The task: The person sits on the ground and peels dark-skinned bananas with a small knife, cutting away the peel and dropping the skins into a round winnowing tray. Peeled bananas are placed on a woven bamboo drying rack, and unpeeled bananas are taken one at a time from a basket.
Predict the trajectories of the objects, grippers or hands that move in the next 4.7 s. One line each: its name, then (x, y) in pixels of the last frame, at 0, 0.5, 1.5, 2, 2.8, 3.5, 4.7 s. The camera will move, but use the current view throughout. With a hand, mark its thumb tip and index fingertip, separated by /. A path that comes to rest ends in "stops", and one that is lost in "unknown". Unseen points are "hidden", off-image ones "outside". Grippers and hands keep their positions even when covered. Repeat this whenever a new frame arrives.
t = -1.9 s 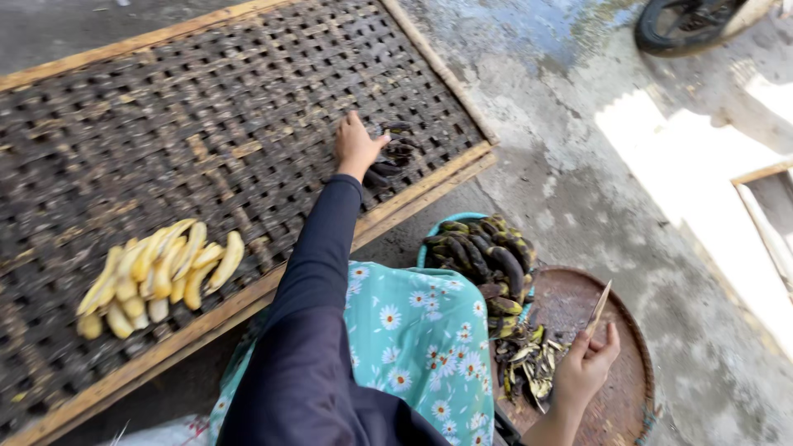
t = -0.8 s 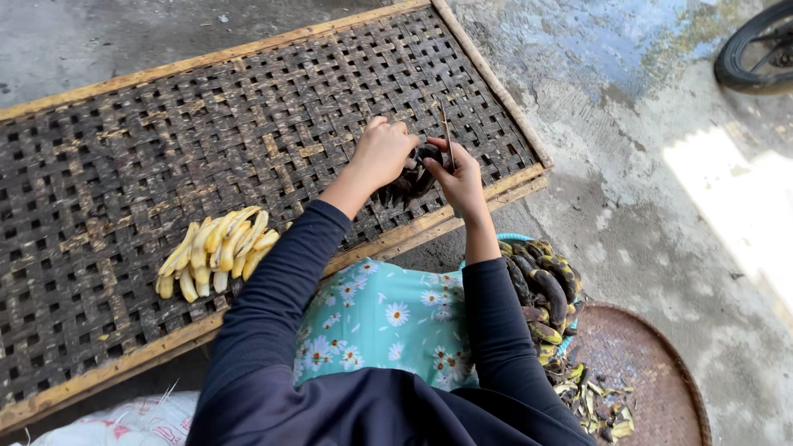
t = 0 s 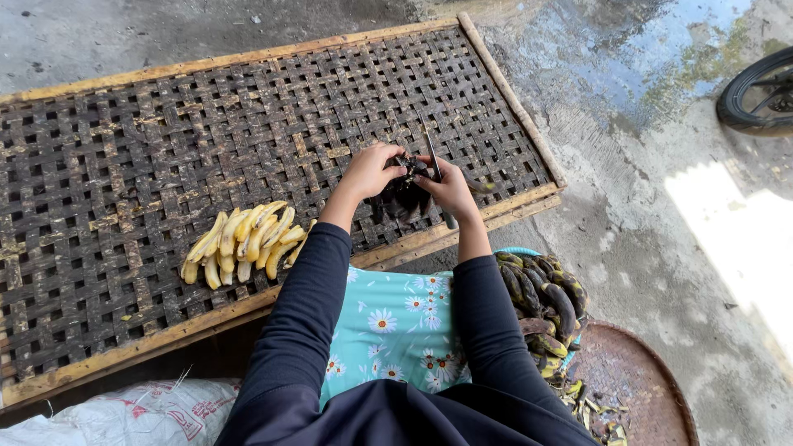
small knife: (435, 167) (430, 186) (421, 174) (425, 179) (488, 226) (460, 184) (424, 199)
dark banana bunch with crown stalk: (404, 180) (388, 158) (387, 157) (399, 177) (393, 156) (417, 165) (344, 137)
curved dark banana: hidden hidden hidden hidden (383, 201) (410, 215) (404, 196)
left hand: (406, 171)/(403, 153) (386, 143)/(377, 135) (387, 142)/(373, 138) (402, 155)/(401, 164) (385, 133)/(389, 140) (410, 141)/(420, 147) (325, 115)/(340, 116)
right hand: (413, 177)/(413, 158) (408, 187)/(415, 177) (394, 179)/(402, 182) (397, 186)/(403, 167) (474, 181)/(481, 177) (433, 190)/(444, 169) (411, 206)/(417, 189)

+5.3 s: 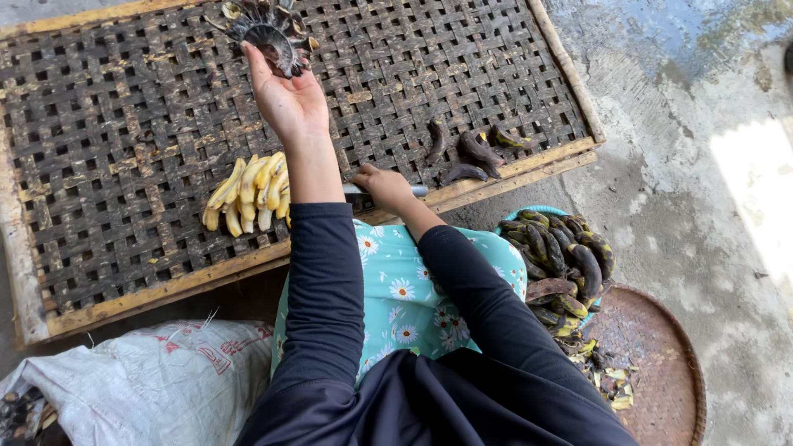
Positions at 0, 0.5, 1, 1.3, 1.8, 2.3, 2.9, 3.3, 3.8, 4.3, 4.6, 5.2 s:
small knife: (372, 190) (398, 146) (637, 281) (680, 437) (639, 435) (629, 418) (618, 359) (613, 366) (620, 363) (722, 385) (695, 408) (602, 314)
dark banana bunch with crown stalk: (269, 33) (227, 52) (620, 239) (665, 385) (593, 381) (593, 381) hidden hidden hidden hidden hidden hidden
dark-skinned ripe banana: (487, 156) (487, 156) (487, 156) (487, 156) (487, 156) (452, 151) (597, 311) (592, 326) (598, 346) (602, 362) (609, 328) (599, 327)
left hand: (237, 47)/(250, 22) (190, 71)/(204, 45) (615, 272)/(612, 210) (710, 409)/(711, 386) (523, 164)/(521, 161) (460, 165)/(455, 157) (615, 328)/(614, 323) (610, 343)/(604, 328) (606, 353)/(606, 336) (592, 364)/(611, 361) (608, 338)/(606, 313) (589, 318)/(591, 292)
right hand: (367, 189)/(342, 175) (377, 151)/(377, 145) (609, 270)/(616, 264) (696, 402)/(704, 408) (643, 405)/(657, 431) (640, 397)/(652, 411) (610, 378)/(663, 366) (603, 382)/(639, 372) (613, 381)/(630, 374) (721, 392)/(722, 390) (682, 404)/(698, 412) (591, 335)/(635, 317)

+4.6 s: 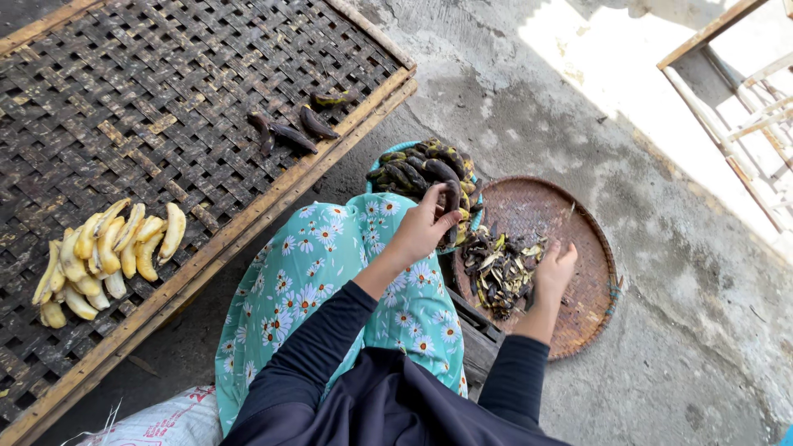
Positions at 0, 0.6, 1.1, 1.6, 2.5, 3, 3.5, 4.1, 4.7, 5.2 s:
small knife: (564, 235) (416, 187) (397, 130) (327, 161) (205, 216) (130, 153) (12, 78) (91, 91) (28, 133) (30, 110)
dark-skinned ripe banana: (450, 202) (420, 199) (343, 147) (78, 162) (76, 316) (13, 186) outside (47, 130) outside (15, 158)
left hand: (460, 212)/(453, 195) (423, 200)/(411, 177) (334, 144)/(338, 123) (77, 168)/(53, 147) (104, 333)/(57, 325) outside (9, 121)/(12, 114) (22, 129)/(27, 120) outside (44, 163)/outside
right hand: (554, 238)/(568, 237) (419, 209)/(439, 176) (417, 124)/(385, 131) (479, 196)/(491, 195) (207, 222)/(169, 188) (63, 122)/(58, 73) (10, 109)/(12, 108) (67, 103)/(70, 108) (13, 144)/(44, 144) outside

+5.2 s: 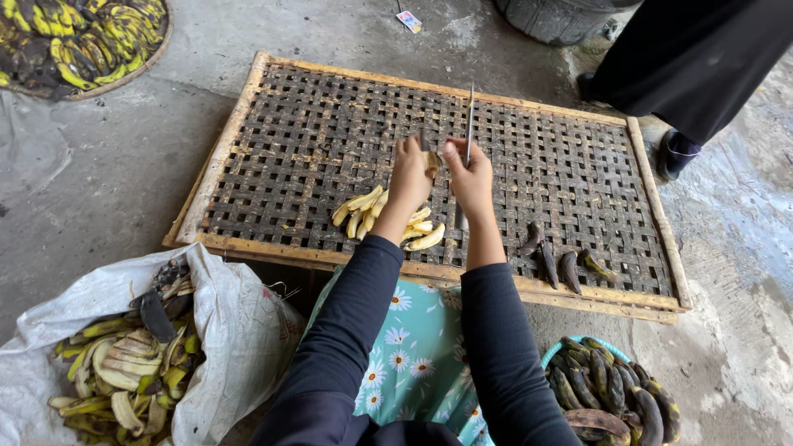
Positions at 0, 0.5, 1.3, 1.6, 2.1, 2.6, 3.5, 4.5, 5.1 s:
small knife: (467, 151) (478, 149) (453, 157) (458, 158) (537, 180) (500, 184) (427, 190) (425, 201) (424, 200)
dark-skinned ripe banana: (429, 160) (447, 158) (418, 149) (422, 154) (422, 158) (410, 174) (410, 173) (410, 162) (404, 159)
dark banana peel: hidden hidden (440, 164) (436, 174) (512, 171) outside hidden hidden hidden
left hand: (431, 169)/(418, 141) (453, 179)/(444, 149) (419, 153)/(423, 146) (428, 153)/(431, 148) (413, 137)/(432, 138) (409, 144)/(411, 131) (381, 134)/(401, 128) (389, 133)/(411, 125) (379, 129)/(402, 115)
right hand: (446, 148)/(445, 144) (462, 145)/(457, 149) (427, 173)/(430, 165) (440, 165)/(439, 164) (513, 170)/(511, 180) outside (428, 201)/(431, 168) (431, 215)/(428, 186) (434, 216)/(429, 188)

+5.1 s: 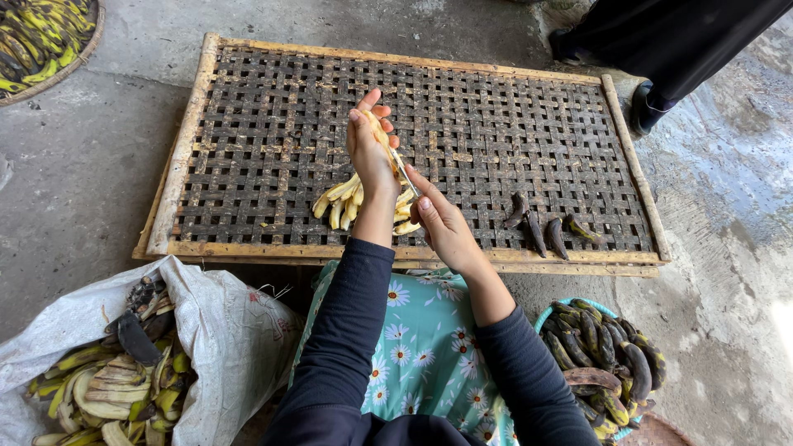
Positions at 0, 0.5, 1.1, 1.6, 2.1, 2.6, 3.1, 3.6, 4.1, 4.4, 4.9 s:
small knife: (408, 182) (404, 183) (408, 177) (410, 176) (454, 195) (469, 171) (541, 214) (513, 226) (513, 184) (514, 146) (513, 147)
dark-skinned ripe banana: (382, 140) (382, 145) (402, 160) (416, 174) (448, 196) (421, 197) (425, 198) (424, 207) stops
curved dark banana: (518, 209) (518, 209) (518, 209) (518, 209) (518, 209) (518, 209) (518, 209) (520, 204) (509, 190) (495, 138) (454, 110)
left hand: (351, 110)/(375, 92) (351, 115)/(372, 106) (371, 126)/(389, 127) (394, 139)/(403, 134) (424, 136)/(434, 139) (411, 169)/(399, 165) (421, 177)/(414, 160) (438, 170)/(440, 154) (457, 177)/(467, 150) (478, 154)/(490, 125) (450, 126)/(469, 108)
right hand: (420, 198)/(411, 169) (412, 200)/(408, 167) (413, 192)/(410, 158) (415, 183)/(412, 152) (431, 183)/(439, 139) (459, 189)/(495, 152) (518, 222)/(537, 216) (511, 219)/(508, 213) (503, 185)/(511, 174) (488, 144)/(496, 141) (523, 137)/(517, 112)

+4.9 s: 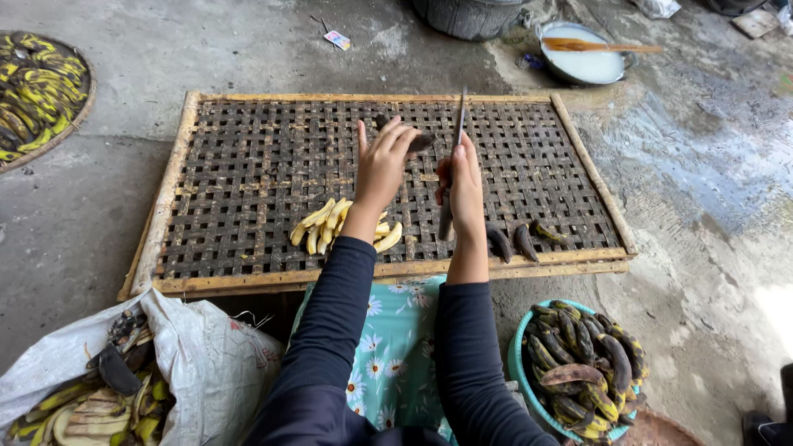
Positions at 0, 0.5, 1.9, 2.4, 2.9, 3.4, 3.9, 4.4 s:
small knife: (455, 159) (426, 148) (481, 186) (640, 324) outside (431, 175) (402, 183) (433, 180)
curved dark banana: (404, 134) (401, 127) (371, 132) (404, 146) (417, 156) (431, 152) (421, 154) (427, 161)
left hand: (403, 148)/(416, 131) (406, 147)/(416, 137) (357, 126)/(376, 122) (408, 143)/(410, 133) (406, 144)/(417, 152) (406, 142)/(427, 153) (399, 146)/(410, 154) (412, 152)/(420, 159)
right hand: (460, 149)/(454, 129) (428, 160)/(435, 142) (497, 166)/(475, 174) (710, 354)/(696, 331) outside (438, 191)/(443, 150) (409, 203)/(409, 162) (435, 187)/(432, 159)

